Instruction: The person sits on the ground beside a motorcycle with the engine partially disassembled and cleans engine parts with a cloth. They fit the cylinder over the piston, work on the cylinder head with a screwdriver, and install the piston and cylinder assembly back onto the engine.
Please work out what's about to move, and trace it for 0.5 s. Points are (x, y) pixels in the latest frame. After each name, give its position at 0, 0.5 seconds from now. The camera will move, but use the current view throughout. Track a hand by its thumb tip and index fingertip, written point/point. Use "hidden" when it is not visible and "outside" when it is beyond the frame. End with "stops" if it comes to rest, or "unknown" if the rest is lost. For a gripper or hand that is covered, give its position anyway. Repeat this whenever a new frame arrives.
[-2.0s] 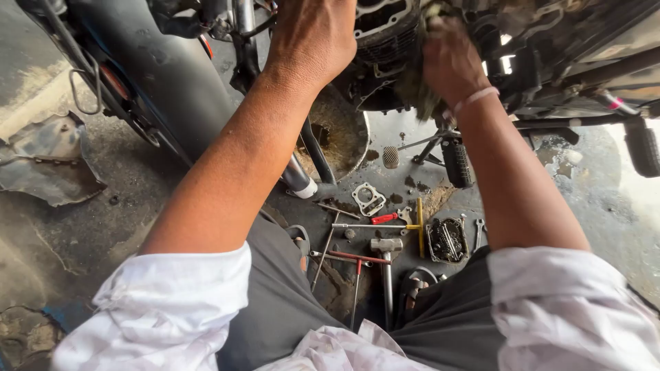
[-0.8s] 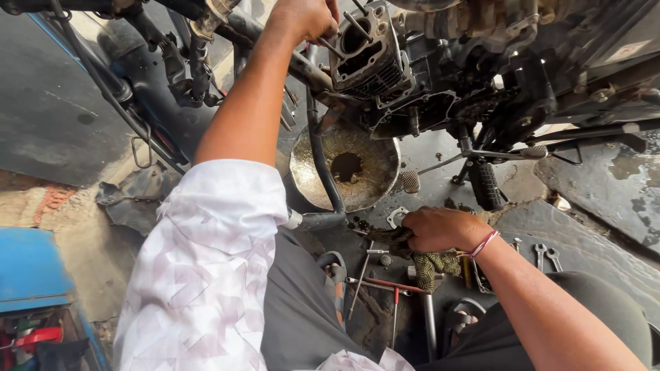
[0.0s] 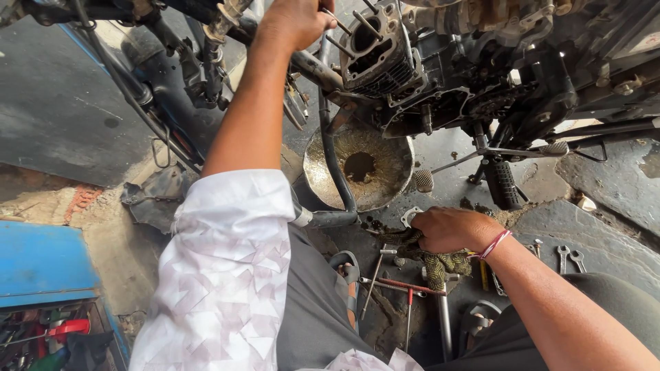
left hand: (336, 19)/(328, 18) (320, 7)/(318, 14)

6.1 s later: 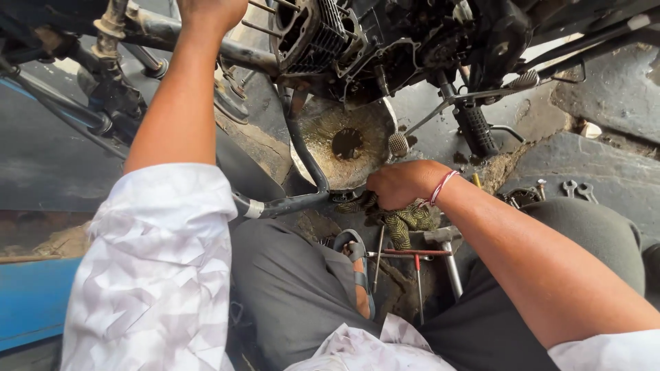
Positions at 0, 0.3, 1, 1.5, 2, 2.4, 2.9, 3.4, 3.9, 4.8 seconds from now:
olive patterned cloth rag: (402, 217) (366, 185) (365, 135) (370, 135) (374, 132) (374, 136) (373, 133) (365, 146) (344, 166) (397, 137)
right hand: (386, 200)/(379, 194) (362, 161)/(369, 150) (407, 89)/(398, 103) (384, 97)/(372, 102) (384, 97)/(374, 102) (382, 102)/(375, 108) (379, 106)/(370, 114) (372, 122)/(365, 127) (280, 108)/(268, 100) outside

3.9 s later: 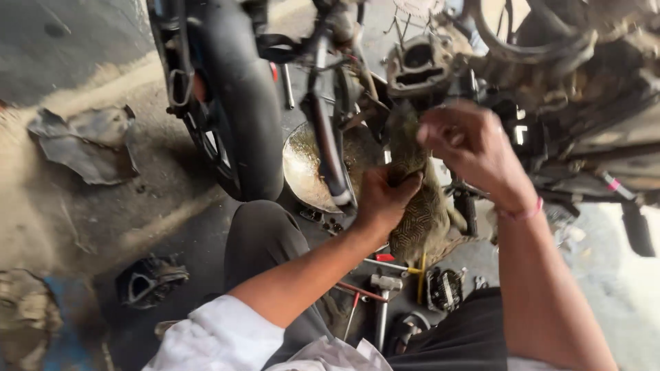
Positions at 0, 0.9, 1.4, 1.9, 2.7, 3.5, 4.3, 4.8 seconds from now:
olive patterned cloth rag: (415, 196) (440, 193) (441, 187) (437, 181) (444, 195) (406, 187) (447, 215) (413, 171)
finned engine cylinder block with green gasket: (421, 67) (421, 67) (421, 67) (421, 67) (421, 67) (421, 67) (421, 67) (421, 86)
left hand: (421, 179)/(421, 182) (450, 219)/(434, 219) (452, 214)/(435, 216) (448, 209)/(434, 206) (450, 227)/(439, 220) (419, 180)/(427, 189) (323, 173)/(332, 165) (418, 129)/(395, 70)
right hand: (430, 130)/(425, 119) outside outside/(418, 2) outside/(413, 8) (408, 47)/(390, 34) (425, 162)/(425, 155) (459, 144)/(463, 130) (441, 95)/(429, 96)

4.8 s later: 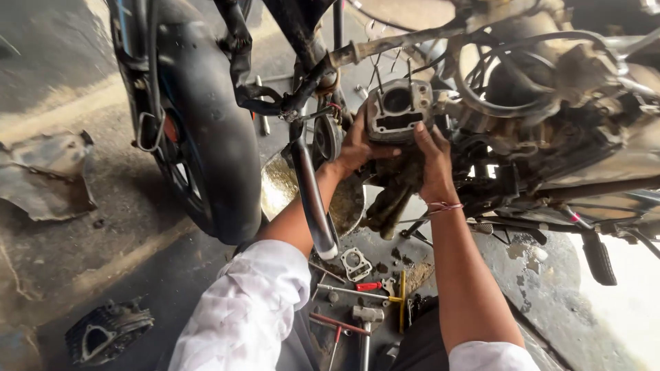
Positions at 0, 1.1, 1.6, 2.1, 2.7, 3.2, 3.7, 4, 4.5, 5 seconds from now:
olive patterned cloth rag: (394, 196) (383, 182) (384, 176) (384, 173) (389, 173) (393, 185) (442, 209) (431, 194) (422, 174) (415, 169)
finned engine cylinder block with green gasket: (399, 111) (398, 106) (402, 90) (401, 85) (404, 77) (410, 88) (417, 86) (428, 78) (412, 84) (408, 78)
left hand: (398, 155)/(374, 94) (399, 142)/(371, 90) (408, 126)/(386, 82) (404, 115)/(361, 61) (406, 114)/(373, 74) (307, 193)/(315, 191) (394, 51)/(390, 55) (423, 61)/(424, 69) (397, 58)/(404, 62) (402, 45)/(390, 17)
right hand: (421, 124)/(408, 122) (415, 119)/(410, 126) (422, 103)/(416, 117) (421, 93)/(413, 116) (426, 86)/(413, 100) (431, 94)/(432, 106) (450, 95)/(460, 101) (454, 94)/(462, 101) (450, 90)/(439, 101) (448, 89)/(446, 75)

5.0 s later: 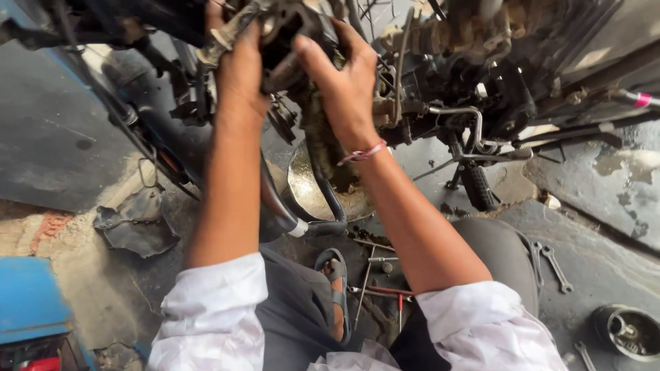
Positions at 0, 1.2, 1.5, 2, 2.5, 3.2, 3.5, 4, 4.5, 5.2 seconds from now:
olive patterned cloth rag: (323, 139) outside outside outside outside (512, 340) (504, 361) (438, 334) (469, 349) (463, 338)
finned engine cylinder block with green gasket: (291, 41) (441, 276) (486, 297) (486, 297) (464, 361) (398, 306) (414, 302) (407, 276) (412, 288) (416, 297)
thin metal rod tool: hidden hidden (411, 290) (413, 289) hidden hidden hidden hidden (377, 294) (384, 281)
left hand: (256, 12)/outside (386, 267)/(378, 266) (395, 282)/(388, 284) (388, 284)/(382, 287) (391, 293)/(391, 307) (370, 281)/(375, 280) (376, 285)/(378, 285) (367, 284)/(374, 279) (376, 285)/(382, 282) (381, 293)/(387, 290)
right hand: (302, 42)/(321, 19) (482, 303)/(479, 261) (526, 329)/(532, 287) (519, 310)/(536, 283) outside/(507, 357) (417, 365)/(431, 333) (419, 324)/(466, 321) (427, 321)/(444, 289) (467, 298)/(463, 286) (450, 306)/(454, 300)

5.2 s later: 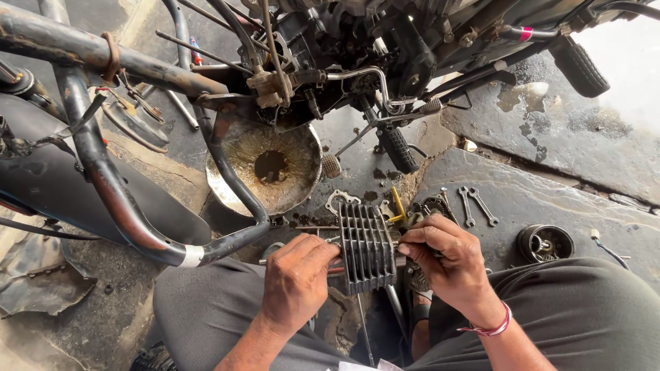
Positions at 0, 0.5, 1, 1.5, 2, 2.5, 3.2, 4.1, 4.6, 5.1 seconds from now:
olive patterned cloth rag: (421, 273) (421, 284) (428, 291) (411, 290) (408, 297) (416, 291) hidden (426, 280) (429, 270) (553, 227)
finned engine cylinder block with green gasket: (366, 247) (364, 243) (363, 243) (369, 240) (372, 247) (377, 244) (377, 192) (356, 250) (349, 248) (354, 206)
left hand: (330, 254)/(335, 249) (325, 249)/(332, 246) (321, 249)/(327, 242) (322, 242)/(328, 245) (320, 243)/(324, 247) (322, 245)/(342, 236) (305, 235)/(320, 236) (355, 240)/(343, 220) (342, 231)/(334, 228) (327, 189)/(315, 221)
right hand: (403, 245)/(404, 239) (434, 211)/(429, 219) (414, 219)/(400, 233) (417, 210)/(385, 215) (414, 224)/(391, 225) (420, 220)/(401, 222) (398, 220)/(393, 202) (397, 250)/(398, 244) (423, 225)/(422, 223) (476, 203)/(483, 198)

